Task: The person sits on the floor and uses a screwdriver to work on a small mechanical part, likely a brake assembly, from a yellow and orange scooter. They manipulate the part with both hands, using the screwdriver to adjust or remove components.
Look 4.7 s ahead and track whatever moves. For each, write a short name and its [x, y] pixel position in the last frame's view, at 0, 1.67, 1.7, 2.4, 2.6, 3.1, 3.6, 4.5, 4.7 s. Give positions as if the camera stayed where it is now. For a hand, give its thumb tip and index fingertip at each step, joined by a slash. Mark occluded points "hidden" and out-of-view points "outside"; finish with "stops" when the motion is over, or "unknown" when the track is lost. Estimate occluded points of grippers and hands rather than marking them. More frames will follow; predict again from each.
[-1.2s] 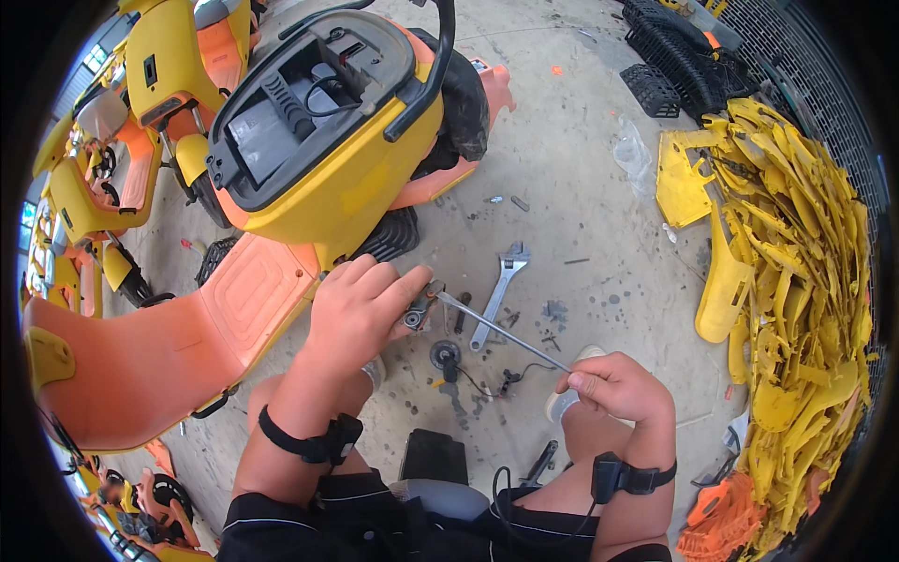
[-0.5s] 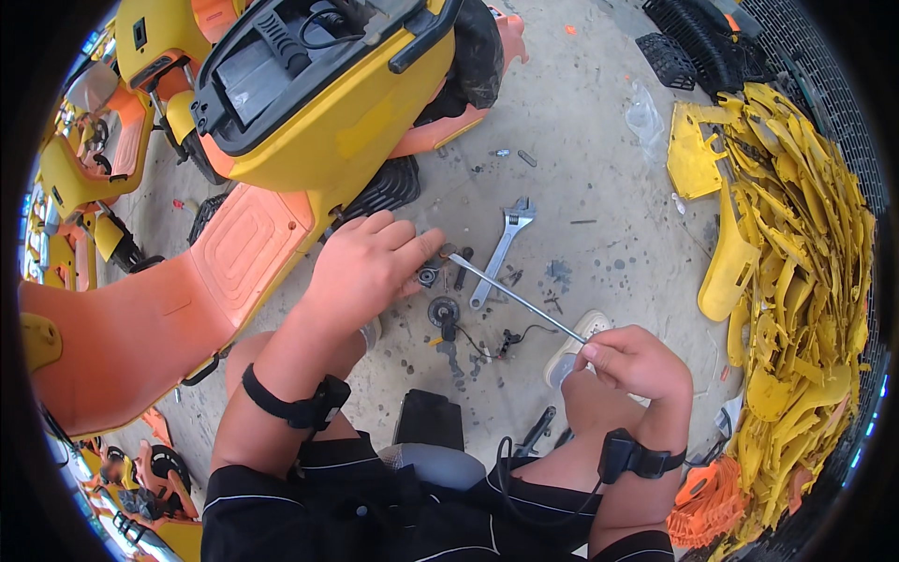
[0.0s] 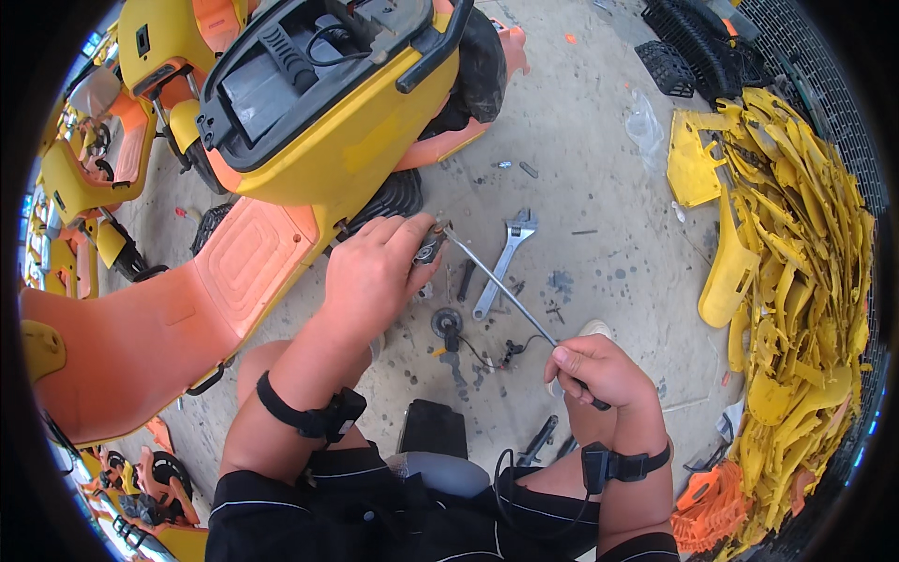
long flathead screwdriver: [517, 303] [528, 312] [526, 311] [510, 300] [511, 301] [507, 303] [554, 269] [539, 275] [538, 277]
black metal lever part with spring: [426, 249] [449, 259] [449, 258] [439, 239] [438, 240] [431, 244] [442, 254] [429, 245] [431, 246]
left hand: [433, 257]/[427, 222] [431, 274]/[448, 234] [431, 273]/[448, 232] [422, 252]/[430, 215] [432, 253]/[428, 222] [436, 262]/[428, 232] [475, 274]/[442, 256] [468, 252]/[459, 212] [466, 266]/[457, 244]
right hand: [556, 350]/[550, 381] [571, 356]/[568, 377] [570, 357]/[567, 377] [547, 358]/[548, 378] [547, 358]/[550, 377] [542, 359]/[546, 379] [568, 332]/[566, 358] [575, 334]/[577, 347] [572, 334]/[574, 347]

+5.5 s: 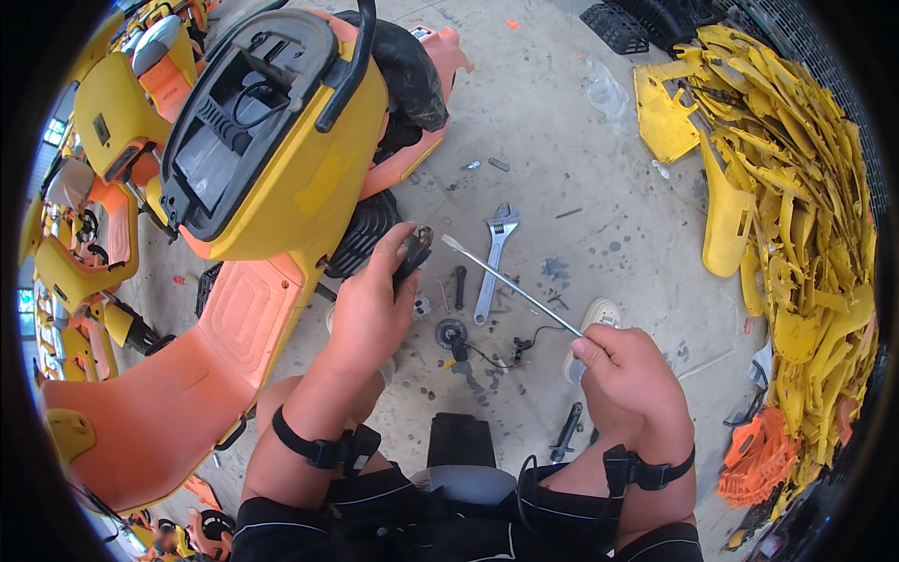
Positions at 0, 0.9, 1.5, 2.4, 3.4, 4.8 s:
long flathead screwdriver: [525, 295] [520, 307] [513, 308] [485, 308] [470, 321] [481, 304]
black metal lever part with spring: [412, 257] [410, 266] [410, 260] [372, 278] [366, 278] [397, 249]
left hand: [415, 277]/[407, 226] [413, 283]/[413, 245] [407, 285]/[409, 249] [370, 272]/[388, 295] [382, 290]/[369, 300] [414, 256]/[414, 272]
right hand: [575, 346]/[587, 355] [575, 349]/[590, 359] [565, 350]/[581, 364] [541, 345]/[560, 357] [518, 358]/[541, 367] [505, 331]/[512, 338]

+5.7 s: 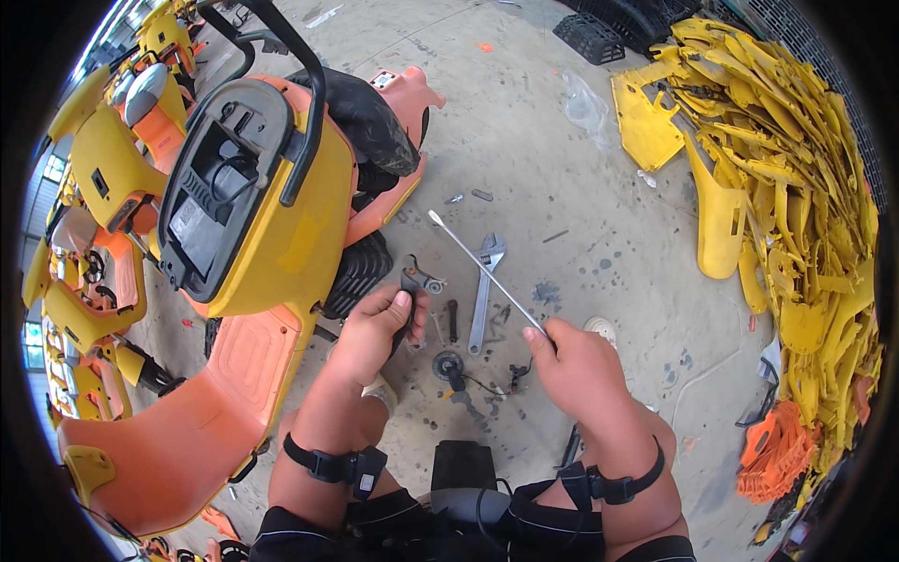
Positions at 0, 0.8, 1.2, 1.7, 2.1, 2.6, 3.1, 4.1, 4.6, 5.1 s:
long flathead screwdriver: [500, 287] [487, 291] [487, 277] [499, 308] [497, 316] [496, 323] [483, 315] [463, 324] [461, 317] [457, 318]
black metal lever part with spring: [412, 292] [402, 286] [407, 272] [411, 277] [413, 282] [403, 283] [388, 283] [384, 279] [374, 268] [366, 275]
left hand: [406, 291]/[426, 299] [397, 280]/[413, 273] [388, 259]/[407, 253] [412, 285]/[412, 270] [414, 290]/[413, 271] [399, 297]/[390, 276] [395, 296]/[380, 271] [399, 283]/[384, 279] [368, 268]/[388, 290] [354, 268]/[382, 301]
right hand: [532, 331]/[552, 354] [523, 350]/[541, 363] [523, 340]/[537, 349] [540, 358]/[561, 367] [541, 364]/[564, 376] [542, 369]/[564, 382] [521, 364]/[544, 376] [498, 372]/[523, 388] [499, 363]/[525, 377] [497, 363]/[519, 373]

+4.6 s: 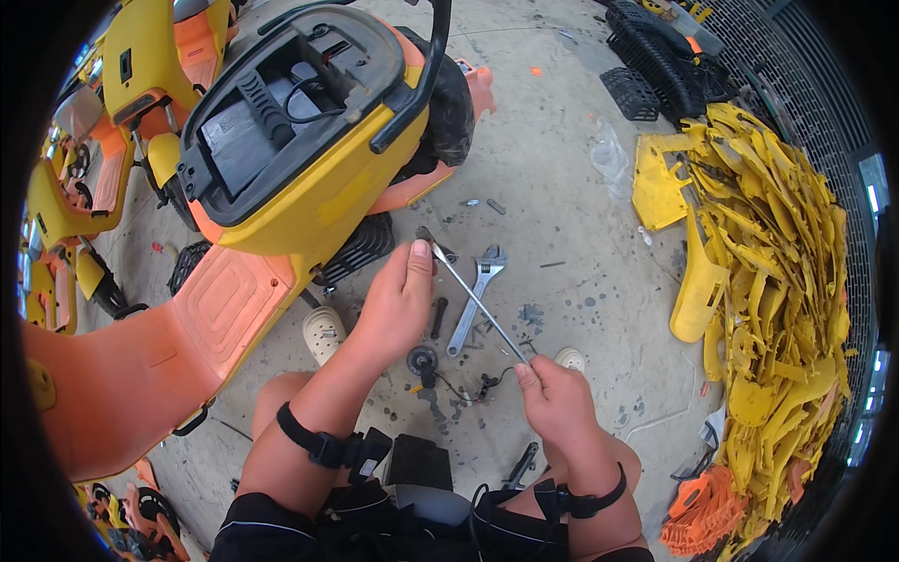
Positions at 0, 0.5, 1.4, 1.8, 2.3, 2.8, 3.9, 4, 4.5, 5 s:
long flathead screwdriver: [489, 316] [483, 316] [480, 324] [480, 328] [479, 324] [474, 326] [452, 338] [446, 342] [429, 345] [437, 326]
black metal lever part with spring: [426, 246] [419, 251] [412, 266] [414, 271] [411, 265] [412, 262] [412, 303] [409, 312] [388, 318] [385, 313]
left hand: [424, 245]/[429, 272] [411, 240]/[424, 281] [418, 287]/[413, 274] [429, 289]/[422, 279] [421, 275]/[407, 265] [399, 256]/[405, 309] [403, 286]/[414, 333] [401, 289]/[409, 335] [381, 289]/[392, 334] [370, 287]/[396, 324]
right hand: [518, 367]/[534, 384] [513, 367]/[528, 380] [513, 374]/[528, 387] [510, 378]/[524, 390] [509, 375]/[523, 389] [508, 378]/[522, 390] [477, 381]/[484, 393] [469, 381]/[473, 393] [447, 386]/[450, 400] [440, 382]/[437, 400]

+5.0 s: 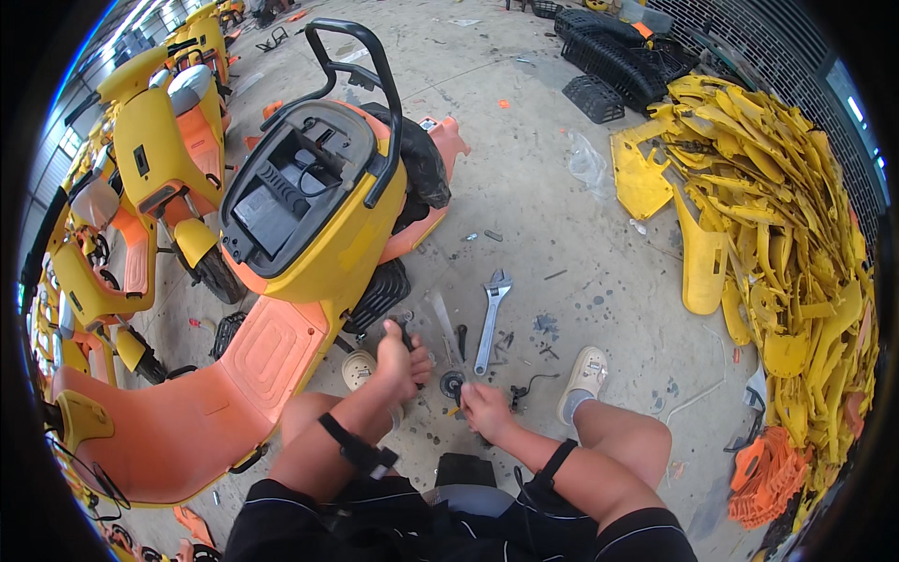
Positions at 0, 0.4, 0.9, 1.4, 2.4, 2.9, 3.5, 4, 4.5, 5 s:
long flathead screwdriver: [451, 341] [517, 282] [513, 267] [510, 279] [531, 336] [539, 364] [516, 367] [503, 369] [499, 347] [520, 353]
black metal lever part with spring: [405, 336] [434, 317] [451, 299] [451, 294] [444, 318] [445, 349] [427, 343] [419, 338] [416, 320] [437, 337]
left hand: [389, 317]/[415, 343] [416, 292]/[443, 332] [454, 305]/[472, 313] [463, 297]/[463, 301] [460, 319]/[437, 317] [448, 352]/[435, 338] [443, 350]/[418, 340] [435, 344]/[407, 340] [440, 330]/[410, 338] [456, 343]/[422, 344]
right hand: [462, 388]/[464, 406] [516, 322]/[511, 346] [525, 319]/[525, 333] [542, 325]/[544, 328] [587, 360]/[587, 356] [596, 377]/[592, 377] [563, 389]/[559, 395] [548, 395]/[542, 405] [526, 393]/[523, 408] [567, 375]/[565, 381]

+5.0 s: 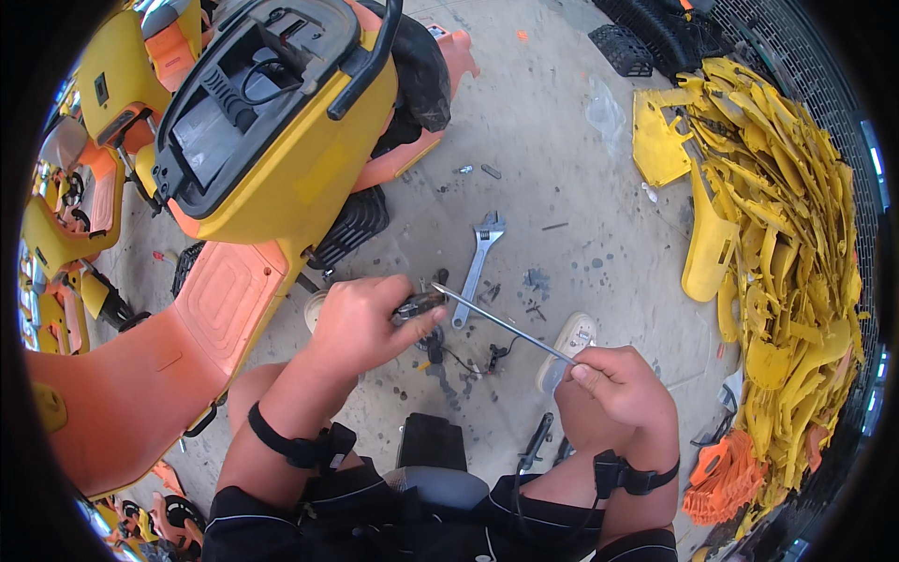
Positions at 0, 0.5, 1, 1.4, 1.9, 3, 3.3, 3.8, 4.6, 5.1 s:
long flathead screwdriver: [518, 333] [527, 361] [527, 358] [503, 349] [507, 325] [527, 355] [540, 353] [528, 357] [523, 361] [511, 359]
black metal lever part with spring: [416, 305] [424, 326] [427, 331] [416, 309] [413, 292] [425, 329] [411, 317] [417, 331] [414, 335] [411, 327]
left hand: [440, 316]/[395, 312] [433, 336]/[400, 324] [421, 337]/[401, 320] [406, 321]/[387, 311] [426, 300]/[387, 300] [426, 337]/[396, 323] [418, 332]/[392, 316] [425, 340]/[397, 325] stops
right hand: [573, 371]/[568, 375] [590, 387]/[585, 394] [589, 385]/[587, 389] [558, 391]/[559, 395] [559, 373]/[559, 373] [584, 383]/[584, 384] [591, 381]/[590, 383] [590, 385]/[589, 387] [584, 386]/[581, 387] [565, 391]/[560, 396]

